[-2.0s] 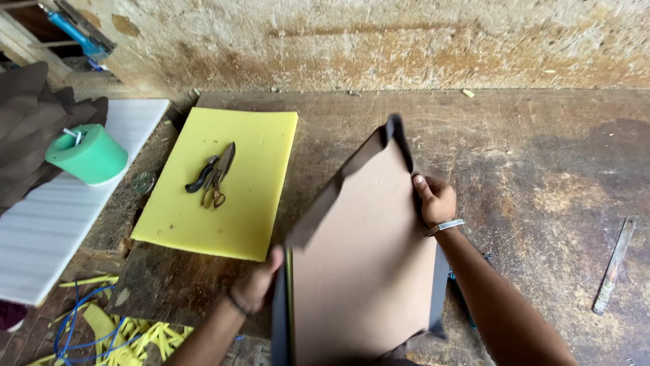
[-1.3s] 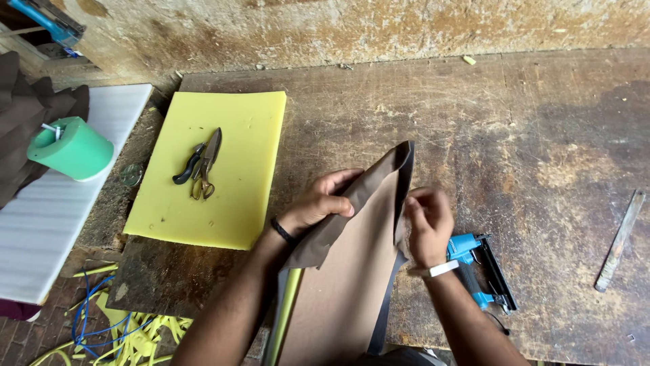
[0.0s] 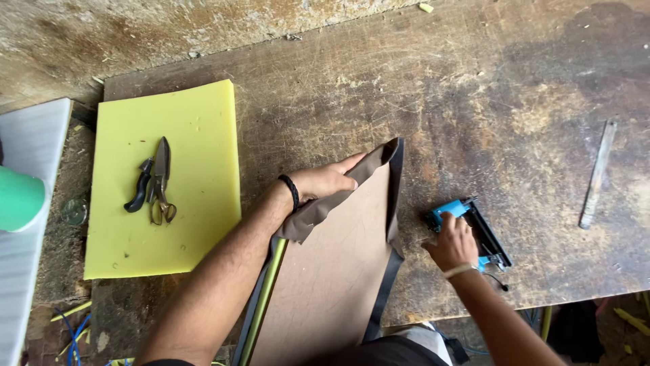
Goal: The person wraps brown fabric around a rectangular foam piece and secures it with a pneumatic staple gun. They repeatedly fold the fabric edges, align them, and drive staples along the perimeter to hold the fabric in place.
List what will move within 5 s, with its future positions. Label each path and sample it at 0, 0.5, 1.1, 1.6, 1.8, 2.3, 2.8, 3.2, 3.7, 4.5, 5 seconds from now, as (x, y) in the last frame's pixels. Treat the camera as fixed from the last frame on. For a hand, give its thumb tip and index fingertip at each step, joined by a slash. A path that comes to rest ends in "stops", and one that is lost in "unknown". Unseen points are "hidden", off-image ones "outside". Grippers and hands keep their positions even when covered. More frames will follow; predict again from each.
foam-padded board wrapped in brown fabric: (327, 264) (332, 263) (336, 270) (341, 275) (349, 274) (345, 276) (301, 173) (337, 198) (343, 238) (333, 214) (328, 227)
blue pneumatic staple gun: (467, 232) (455, 208) (440, 195) (456, 215) (466, 224) (470, 246) (487, 232) (553, 354) (553, 354) (553, 354) (473, 239)
left hand: (354, 188)/(362, 153) (358, 186)/(366, 151) (355, 192)/(363, 152) (347, 205)/(350, 174) (353, 211)/(358, 175) (353, 231)/(348, 187) (202, 222)/(185, 152) (267, 243)/(273, 179) (334, 162)/(335, 142) (313, 154)/(311, 117) (296, 175)/(298, 121)
right hand: (426, 242)/(450, 219) (439, 211)/(441, 209) (422, 200)/(421, 199) (420, 216)/(422, 218) (423, 223)/(427, 227) (425, 231)/(435, 240) (467, 238)/(481, 209) (416, 182)/(432, 139) (354, 145)/(349, 134) (398, 177)/(401, 163) (450, 233)/(478, 212)

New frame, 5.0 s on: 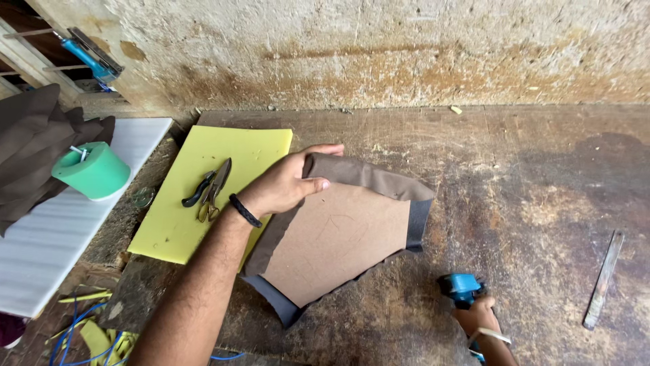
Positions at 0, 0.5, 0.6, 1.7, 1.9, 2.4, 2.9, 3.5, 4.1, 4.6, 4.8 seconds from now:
foam-padded board wrapped in brown fabric: (340, 232) (307, 245) (309, 249) (340, 236) (330, 234) (321, 227) (321, 232) (322, 236) (324, 230) (340, 189) (367, 207)
blue pneumatic staple gun: (465, 297) (298, 260) (295, 268) (413, 245) (401, 234) (401, 224) (409, 207) (395, 212) (425, 263) (460, 315) (461, 314)
left hand: (328, 185)/(340, 151) (338, 198)/(355, 153) (340, 206)/(360, 157) (375, 141)/(391, 169) (368, 164)/(370, 174) (346, 173)/(378, 162) (340, 173)/(374, 159) (404, 150)/(398, 153) (351, 172)/(363, 159) (262, 258)/(268, 220) (294, 281)/(299, 246)
right hand: (454, 312)/(486, 298) (361, 271)/(364, 249) (358, 277)/(357, 257) (380, 269)/(382, 247) (381, 259)/(378, 235) (385, 243)/(383, 232) (396, 222)/(397, 215) (382, 230)/(380, 216) (410, 269)/(419, 273) (445, 317)/(462, 305) (412, 288)/(419, 271)

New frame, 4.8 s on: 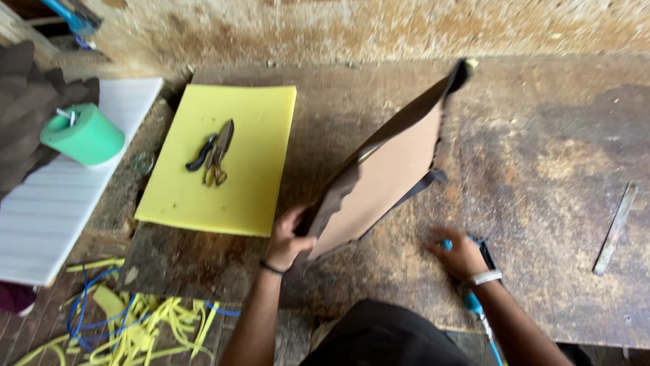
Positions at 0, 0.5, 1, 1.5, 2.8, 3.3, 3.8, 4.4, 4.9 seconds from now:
foam-padded board wrapped in brown fabric: (386, 168) (410, 168) (402, 149) (400, 141) (394, 165) (390, 166) (396, 214) (399, 200) (384, 197)
blue pneumatic staple gun: (469, 269) (480, 264) (480, 264) (480, 264) (390, 220) (407, 213) (482, 265) (524, 205) (524, 205)
left hand: (312, 243)/(315, 208) (360, 202)/(358, 172) (339, 171)/(350, 149) (336, 168)/(336, 141) (351, 185)/(342, 160) (349, 184)/(341, 160) (376, 243)/(362, 189) (461, 117)/(469, 130) (447, 111)/(447, 132)
right hand: (425, 246)/(431, 230) (373, 193)/(378, 190) (353, 158)/(346, 167) (346, 167)/(341, 180) (383, 238)/(391, 223) (398, 230)/(407, 227) (462, 251)/(477, 234) (465, 143)/(463, 144) (449, 130)/(441, 126)

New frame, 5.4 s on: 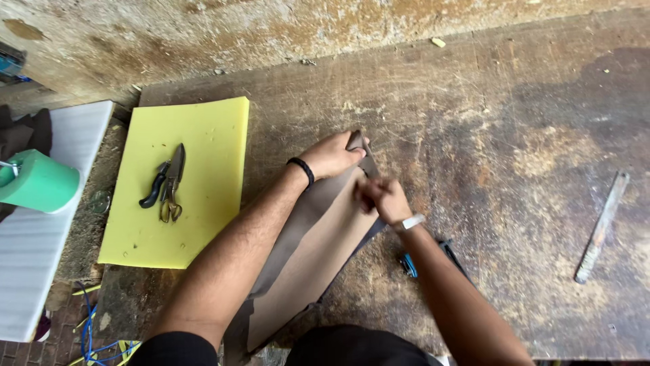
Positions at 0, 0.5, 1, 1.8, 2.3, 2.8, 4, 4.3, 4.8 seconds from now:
foam-padded board wrapped in brown fabric: (310, 244) (317, 239) (320, 233) (311, 242) (319, 247) (326, 253) (333, 251) (336, 264) (331, 269)
blue pneumatic staple gun: (427, 264) (441, 261) (408, 166) (412, 199) (379, 231) (418, 185) (388, 244) (403, 234) (363, 281)
left hand: (361, 154)/(361, 150) (357, 157)/(364, 133) (360, 161)/(371, 132) (359, 157)/(356, 136) (338, 162)/(346, 136) (353, 191)/(354, 138) (328, 230)/(327, 178) (334, 241)/(335, 180) (300, 288)/(302, 219)
right hand: (361, 181)/(361, 197) (422, 271)/(444, 258) (406, 184)/(408, 170) (410, 218)/(404, 189) (376, 245)/(380, 226) (424, 201)/(421, 173) (391, 260)/(391, 250) (401, 241)/(402, 224) (370, 297)/(385, 289)

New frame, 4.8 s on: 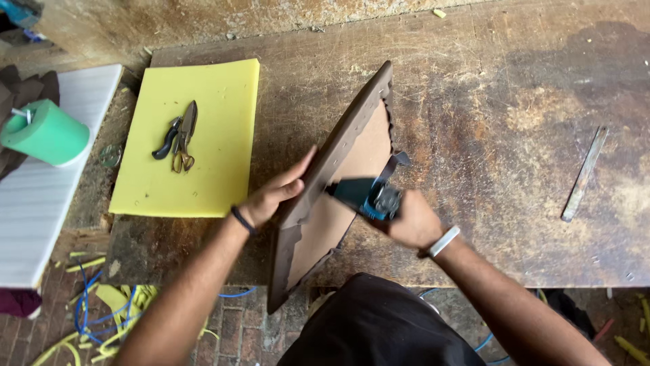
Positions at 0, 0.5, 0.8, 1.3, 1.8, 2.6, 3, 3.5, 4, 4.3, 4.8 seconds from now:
foam-padded board wrapped in brown fabric: (340, 183) (323, 198) (328, 200) (344, 187) (364, 198) (341, 77) (349, 128) (345, 138) (325, 137) (315, 133) (327, 130)
blue pneumatic staple gun: (368, 200) (370, 206) (365, 211) (384, 213) (437, 213) stops
left hand: (313, 194)/(314, 142) (307, 201)/(308, 152) (319, 196)/(316, 151) (324, 191)/(319, 155) (353, 246)/(347, 187) (274, 230)/(258, 211) (271, 182)/(271, 184) (292, 183)/(286, 152) (267, 174)/(275, 155) (265, 165)/(265, 152) (263, 162)/(263, 150)
right hand: (372, 220)/(385, 216) (365, 224)/(370, 201) (363, 231)/(370, 216) (386, 233)/(397, 230) (420, 209)/(444, 166) (415, 77)/(421, 67) (396, 143)/(392, 150) (307, 180)/(288, 153) (266, 165)/(261, 164) (270, 155)/(268, 149) (271, 167)/(271, 181)

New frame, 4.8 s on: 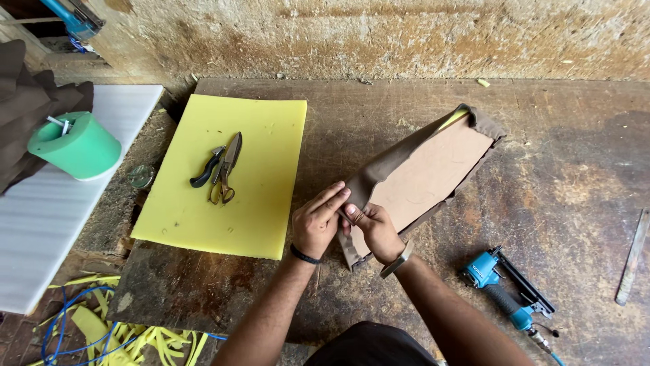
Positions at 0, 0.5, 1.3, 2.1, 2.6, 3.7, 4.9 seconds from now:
foam-padded board wrapped in brown fabric: (416, 178) (423, 176) (428, 183) (426, 181) (421, 207) (418, 198) (418, 202)
blue pneumatic staple gun: (506, 288) (506, 288) (447, 252) (401, 247) (481, 262) (516, 241) (479, 251)
left hand: (337, 200)/(345, 189) (359, 201)/(356, 173) (363, 216)/(363, 180) (362, 219)/(362, 180) (366, 232)/(363, 196) (465, 145)/(474, 133) (466, 152)/(468, 133)
right hand: (348, 207)/(342, 222) (354, 221)/(351, 226) (434, 278)/(439, 271) (391, 272)/(399, 262) (462, 274)/(483, 253) (473, 159)/(471, 150) (468, 261)/(480, 261)

